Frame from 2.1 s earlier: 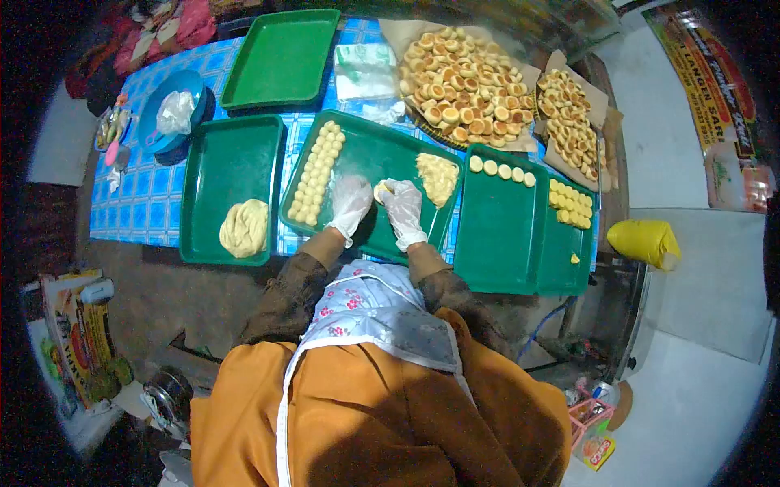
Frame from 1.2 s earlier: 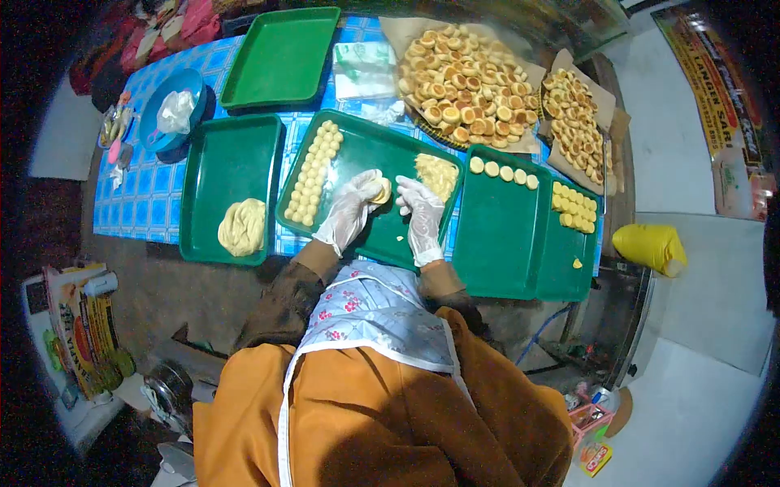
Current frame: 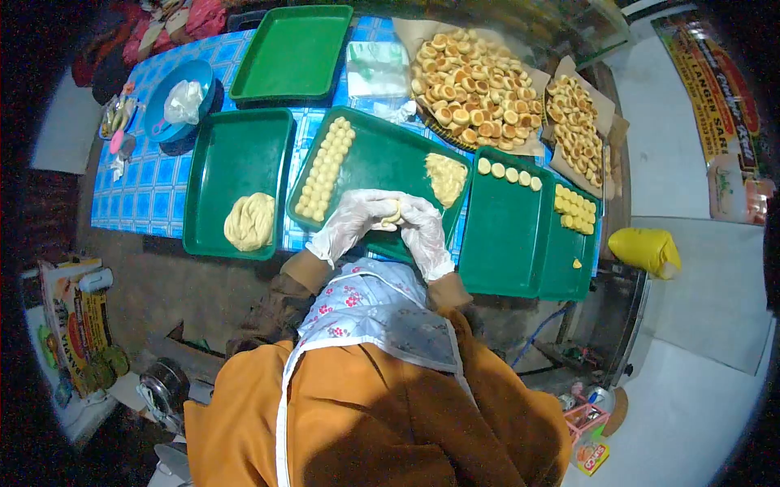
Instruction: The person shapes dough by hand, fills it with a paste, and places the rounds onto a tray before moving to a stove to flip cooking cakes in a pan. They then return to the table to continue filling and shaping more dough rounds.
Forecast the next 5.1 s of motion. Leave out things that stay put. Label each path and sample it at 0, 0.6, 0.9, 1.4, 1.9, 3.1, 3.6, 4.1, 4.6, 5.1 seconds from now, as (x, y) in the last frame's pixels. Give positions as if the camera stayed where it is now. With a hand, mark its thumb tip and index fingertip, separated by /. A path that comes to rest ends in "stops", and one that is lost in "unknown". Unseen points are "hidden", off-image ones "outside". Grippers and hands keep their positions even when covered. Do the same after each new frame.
left hand: (394, 208)/(402, 195) (391, 204)/(394, 186) (398, 206)/(398, 190) (401, 205)/(407, 199) (389, 198)/(409, 198) (389, 201)/(403, 196) (399, 223)/(403, 212) (391, 213)/(403, 207) (399, 212)/(403, 211) (399, 213)/(395, 204)
right hand: (405, 207)/(399, 196) (402, 204)/(393, 196) (420, 199)/(398, 197) (435, 196)/(398, 189) (429, 185)/(387, 190) (418, 203)/(409, 191) (404, 219)/(405, 205) (398, 227)/(400, 212) (402, 221)/(402, 207) (412, 218)/(409, 222)

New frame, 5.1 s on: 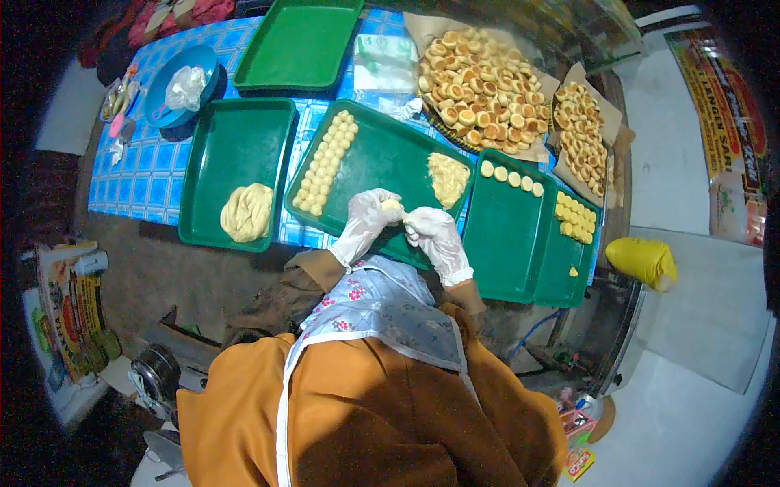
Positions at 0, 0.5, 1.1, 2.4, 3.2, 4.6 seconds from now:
hand-shaped filled dough round: (391, 208) (395, 207) (391, 206) (396, 199) (425, 195) (427, 202)
left hand: (399, 212)/(395, 203) (388, 204)/(400, 193) (394, 205)/(400, 201) (387, 175)/(409, 169) (417, 191)/(424, 178) (424, 201)/(433, 188)
right hand: (412, 218)/(409, 222) (413, 223)/(414, 218) (405, 211)/(401, 201) (446, 210)/(418, 170) (437, 196)/(436, 186) (439, 207)/(441, 184)

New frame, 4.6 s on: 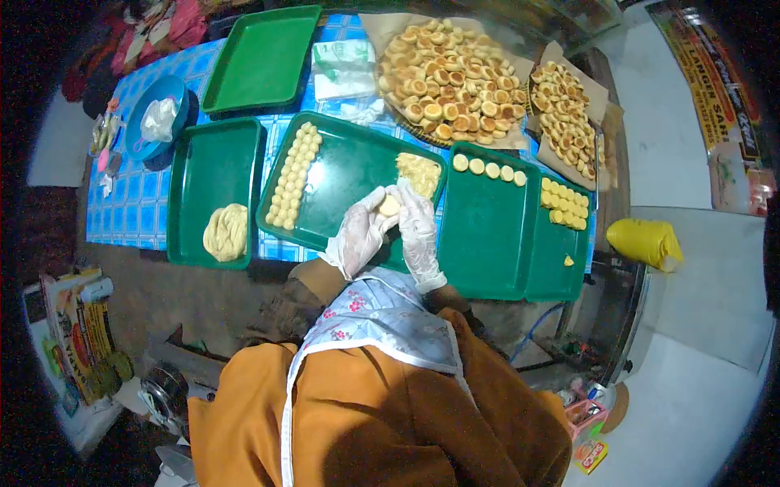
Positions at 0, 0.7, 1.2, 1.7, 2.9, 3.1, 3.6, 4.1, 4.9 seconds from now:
hand-shaped filled dough round: (389, 206) (345, 238) (293, 300) (265, 401) (255, 430) (256, 431) (270, 453) stops
pale dough round: (459, 162) hidden hidden (274, 391) (256, 430) (258, 432) hidden hidden hidden
round aluminium pan lid: hidden hidden (285, 463) (285, 463) (286, 463) (288, 452) outside (377, 486) (370, 486)
left hand: (386, 205)/(396, 190) (326, 232)/(339, 220) (275, 308)/(278, 290) (261, 412)/(253, 403) (284, 465)/(289, 468) (285, 456)/(291, 458) outside outside outside/(374, 486)
right hand: (400, 210)/(401, 185) (454, 161)/(459, 151) (458, 173)/(451, 176) (251, 387)/(261, 391) (252, 435)/(254, 434) (253, 435)/(256, 434) (269, 459)/(267, 458) stops

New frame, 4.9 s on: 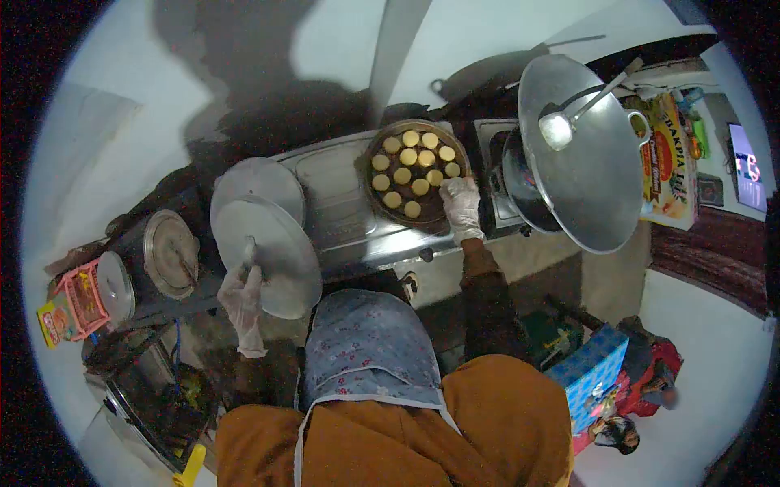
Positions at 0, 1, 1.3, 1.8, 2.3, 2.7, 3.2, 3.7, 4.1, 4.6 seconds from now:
pale dough round: hidden hidden hidden hidden hidden hidden hidden (443, 316) (441, 196) hidden
round aluminium pan lid: (264, 257) (273, 261) (319, 242) (412, 300) (423, 418) (422, 404) (363, 368) (299, 301) (258, 315) (275, 313)
left hand: (256, 268)/(257, 264) (265, 272)/(261, 269) (310, 253)/(303, 247) (403, 299)/(398, 290) (421, 418)/(413, 409) (415, 403)/(408, 396) (357, 372)/(345, 359) (286, 308)/(284, 296) (246, 325)/(248, 320) (264, 326)/(263, 322)
right hand: (444, 186)/(447, 182) (432, 195)/(436, 193) (451, 283)/(455, 279) (458, 432)/(463, 429) outside outside outside (444, 322)/(448, 315) (428, 201)/(438, 196) (401, 201)/(406, 191)

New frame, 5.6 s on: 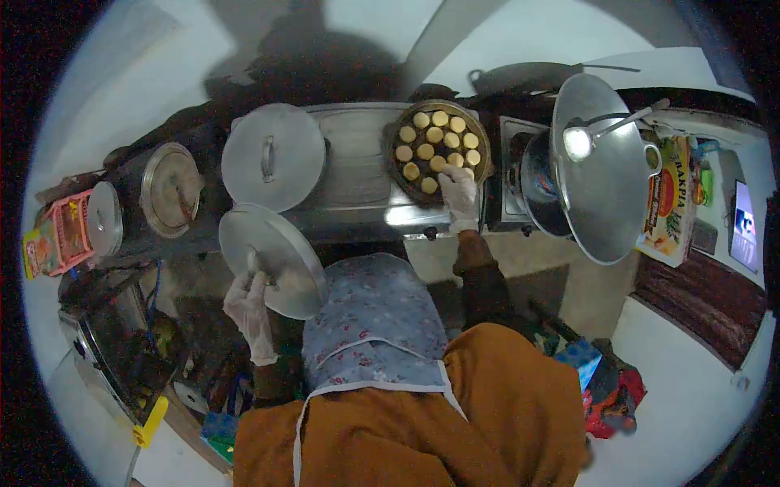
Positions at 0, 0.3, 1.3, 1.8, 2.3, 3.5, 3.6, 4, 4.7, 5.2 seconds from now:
round aluminium pan lid: (271, 261) (267, 262) (332, 191) (438, 123) (442, 146) (449, 155) stops
left hand: (259, 273)/(259, 269) (256, 274)/(253, 268) (324, 197)/(321, 193) (444, 131)/(429, 123) (452, 144)/(445, 135) (410, 272)/(410, 265) (411, 281)/(411, 275) (419, 296)/(417, 290) (434, 229)/(425, 233) (435, 233)/(434, 232)
right hand: (439, 172)/(441, 165) (409, 172)/(415, 165) (440, 203)/(443, 194) (448, 294)/(449, 288) (436, 309)/(434, 303) (398, 329)/(397, 323) (393, 331)/(393, 324) (408, 331)/(408, 325) (413, 337)/(411, 330) (412, 336)/(410, 329)

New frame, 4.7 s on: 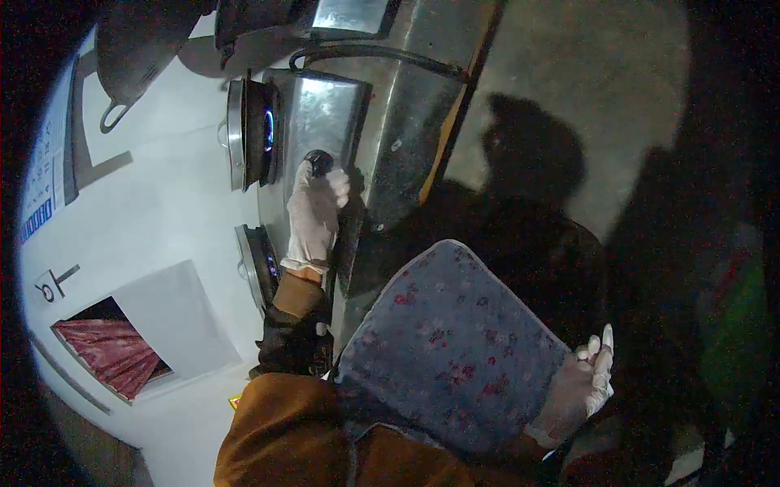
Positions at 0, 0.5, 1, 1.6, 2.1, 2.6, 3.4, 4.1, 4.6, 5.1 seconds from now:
left hand: (304, 163)/(341, 171) (312, 161)/(327, 158) (318, 162)/(324, 161) (320, 160)/(327, 165) (321, 162)/(331, 167) (321, 158)/(338, 170) (312, 160)/(333, 170) (316, 159)/(331, 166) (315, 159)/(336, 169) (388, 327)/(379, 273)
right hand: (609, 348)/(609, 327) (606, 347)/(607, 329) (604, 354)/(606, 334) (600, 354)/(604, 333) (602, 353)/(602, 333) (599, 357)/(603, 332) (591, 359)/(592, 337) (593, 352)/(594, 337) (584, 357)/(598, 336) (584, 359)/(585, 335)

